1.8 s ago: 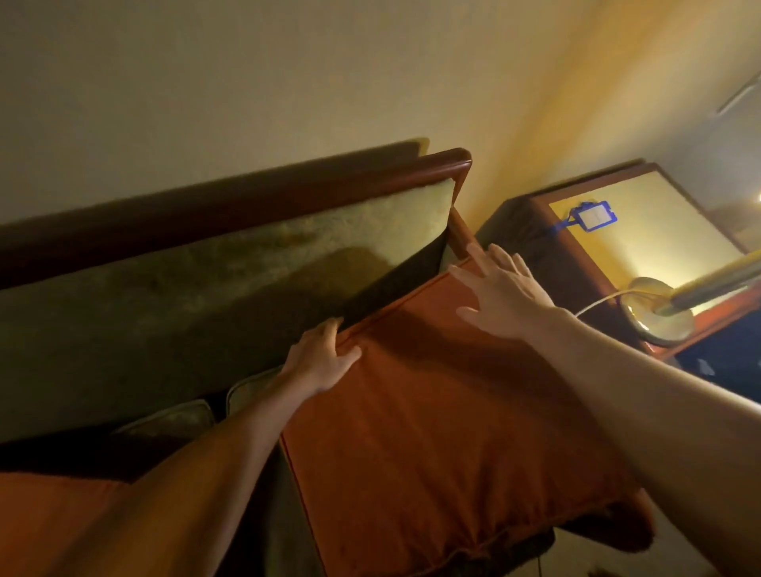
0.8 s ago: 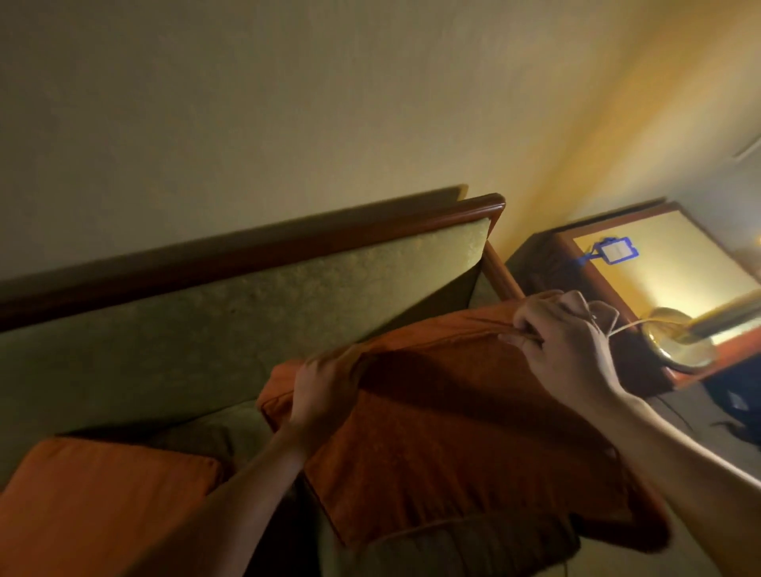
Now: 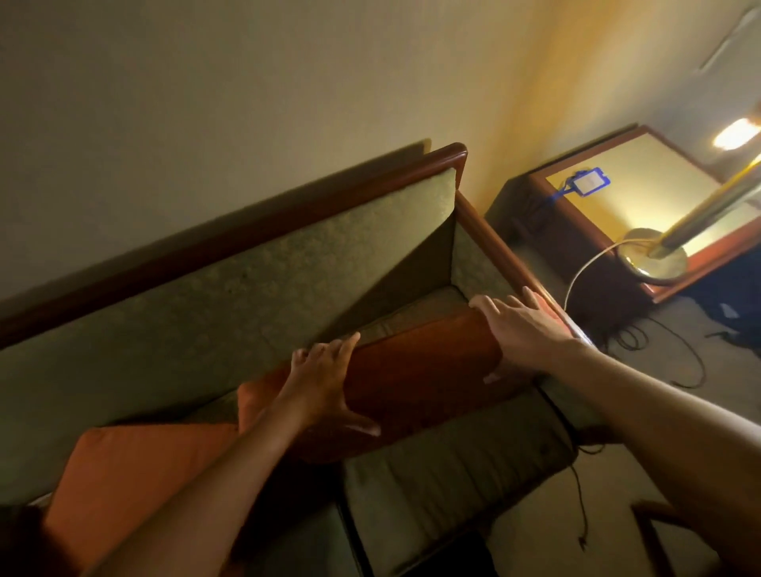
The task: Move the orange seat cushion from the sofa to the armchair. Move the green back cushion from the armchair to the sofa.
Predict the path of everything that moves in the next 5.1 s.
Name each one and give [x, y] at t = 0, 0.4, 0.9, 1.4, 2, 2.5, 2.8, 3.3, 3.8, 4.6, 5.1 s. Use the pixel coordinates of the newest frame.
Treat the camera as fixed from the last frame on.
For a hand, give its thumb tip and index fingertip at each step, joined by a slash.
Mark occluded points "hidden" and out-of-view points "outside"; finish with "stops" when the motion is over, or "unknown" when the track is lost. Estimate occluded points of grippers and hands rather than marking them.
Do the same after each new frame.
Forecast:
orange cushion: [410, 381] [453, 406] outside outside outside outside outside outside outside outside outside
left hand: [381, 426]/[353, 335] [391, 390]/[417, 347] outside unknown
right hand: [482, 387]/[470, 304] [552, 451]/[558, 407] outside unknown

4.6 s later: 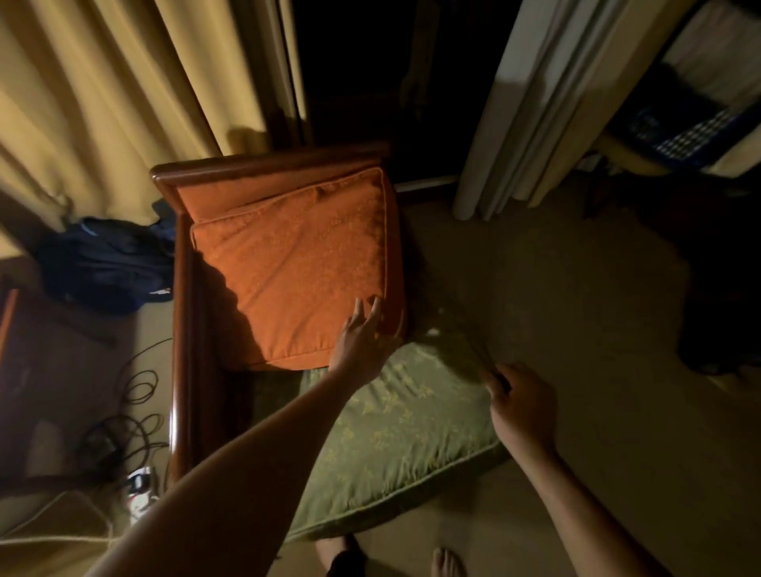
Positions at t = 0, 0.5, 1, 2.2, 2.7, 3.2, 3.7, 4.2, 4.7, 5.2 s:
orange cushion: [303, 274] [326, 314] stops
green patterned cushion: [392, 428] [413, 444] [412, 453] outside hidden hidden hidden hidden hidden hidden
left hand: [402, 337]/[381, 295] [440, 486]/[426, 448] [432, 479]/[409, 433] outside unknown
right hand: [490, 369]/[490, 386] [524, 420]/[531, 417] [441, 379]/[473, 321] outside/[375, 550] unknown

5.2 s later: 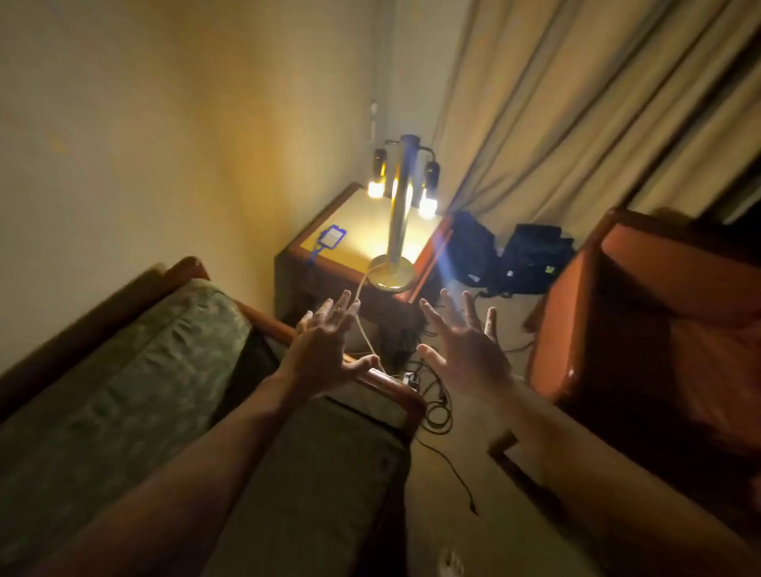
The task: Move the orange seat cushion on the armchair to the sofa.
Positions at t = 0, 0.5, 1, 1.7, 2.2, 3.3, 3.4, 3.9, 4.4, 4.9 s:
orange cushion: [702, 387] [702, 387] [702, 387] [702, 387] [683, 370] outside outside [760, 344] outside [728, 291]
left hand: [377, 360]/[357, 306] outside/[759, 363] outside/[752, 321] [657, 320]/[655, 305] [652, 309]/[651, 310] outside/[747, 315] outside/[728, 309] [719, 320]/[708, 295] [736, 260]/[725, 239] [698, 283]/[697, 252]
right hand: [420, 345]/[423, 298] outside outside [714, 333]/[713, 322] [711, 333]/[712, 332] outside outside outside outside outside

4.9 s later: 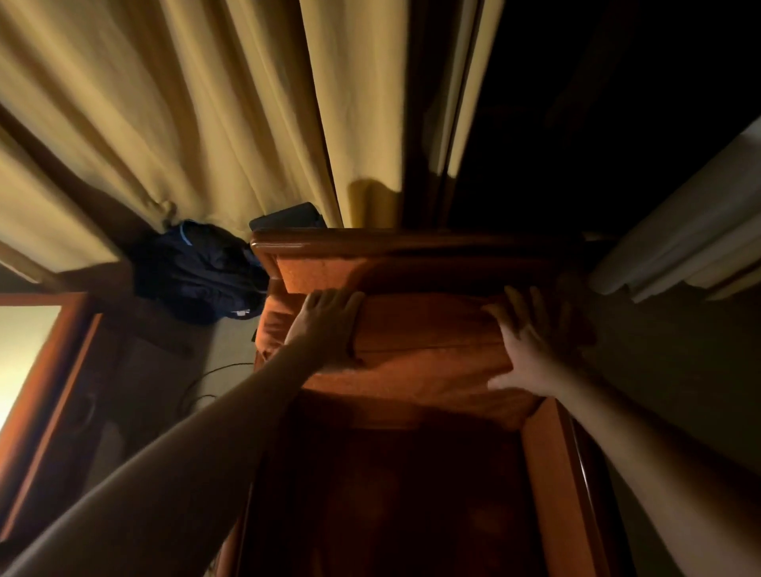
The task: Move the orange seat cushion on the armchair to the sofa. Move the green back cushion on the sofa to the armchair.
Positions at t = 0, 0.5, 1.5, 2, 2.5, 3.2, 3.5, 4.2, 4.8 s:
orange cushion: [416, 357] [422, 296] [476, 429] hidden hidden hidden hidden hidden hidden
left hand: [366, 369]/[361, 293] [368, 278]/[358, 210] [252, 524]/[167, 425] unknown
right hand: [484, 385]/[487, 310] [497, 282]/[502, 217] [283, 471]/[274, 356] unknown

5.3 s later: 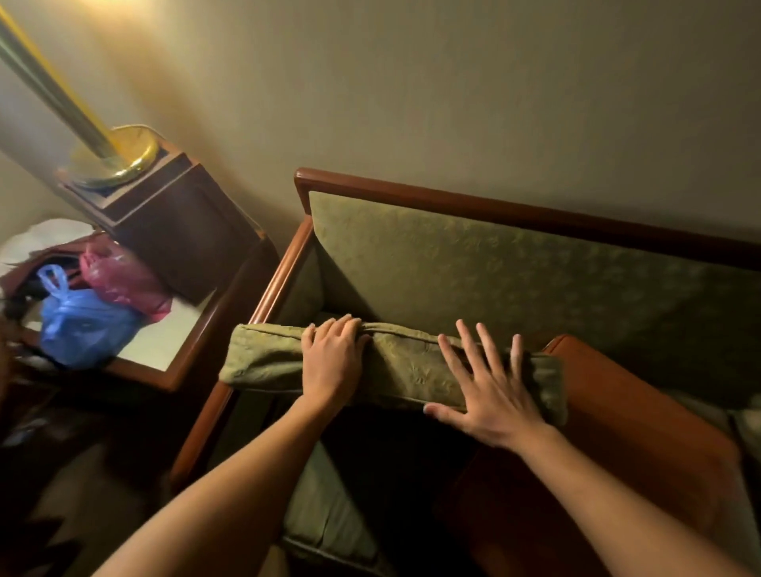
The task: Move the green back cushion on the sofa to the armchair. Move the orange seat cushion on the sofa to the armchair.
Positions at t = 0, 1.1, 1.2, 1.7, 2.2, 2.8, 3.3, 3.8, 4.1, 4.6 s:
green patterned cushion: [392, 369] [418, 278] [421, 287] [417, 283] [413, 277] stops
orange cushion: [618, 458] [618, 458] [618, 458] [618, 458] [618, 458] [618, 458] [591, 493] [694, 512] outside outside
left hand: [366, 334]/[360, 319] [376, 235]/[379, 187] [376, 255]/[380, 206] [388, 267]/[391, 214] [528, 366]/[537, 301] outside [677, 460]/[686, 428] [745, 445]/outside outside outside
right hand: [430, 403]/[445, 335] [453, 251]/[470, 204] [445, 263]/[464, 225] [464, 270]/[487, 225] [671, 412]/[706, 355] outside [688, 536]/[720, 536] outside outside outside

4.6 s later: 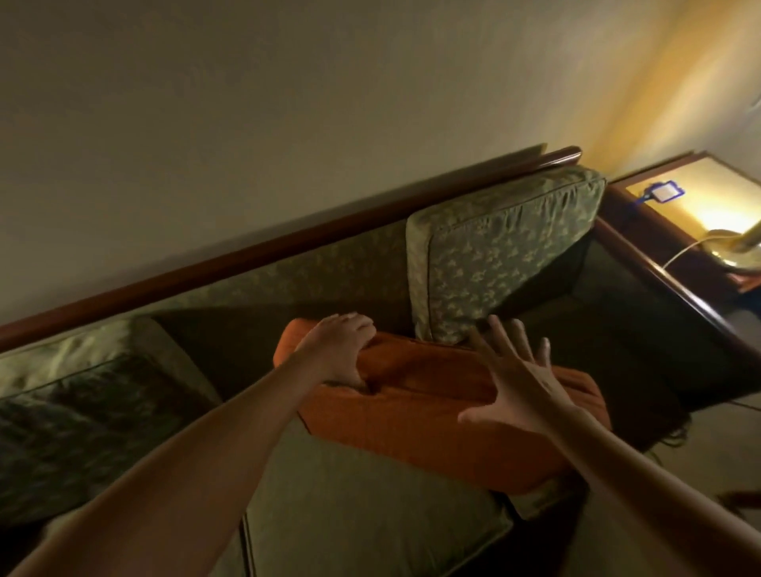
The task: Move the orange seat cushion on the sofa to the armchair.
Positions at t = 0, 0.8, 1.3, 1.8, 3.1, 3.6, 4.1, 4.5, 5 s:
orange cushion: [440, 404] [332, 468] [290, 489] outside hidden hidden hidden hidden hidden
left hand: [371, 393]/[373, 335] [274, 575]/[230, 495] outside/[160, 573] unknown
right hand: [459, 418]/[474, 323] [389, 461]/[337, 392] [330, 443]/[283, 420] outside unknown

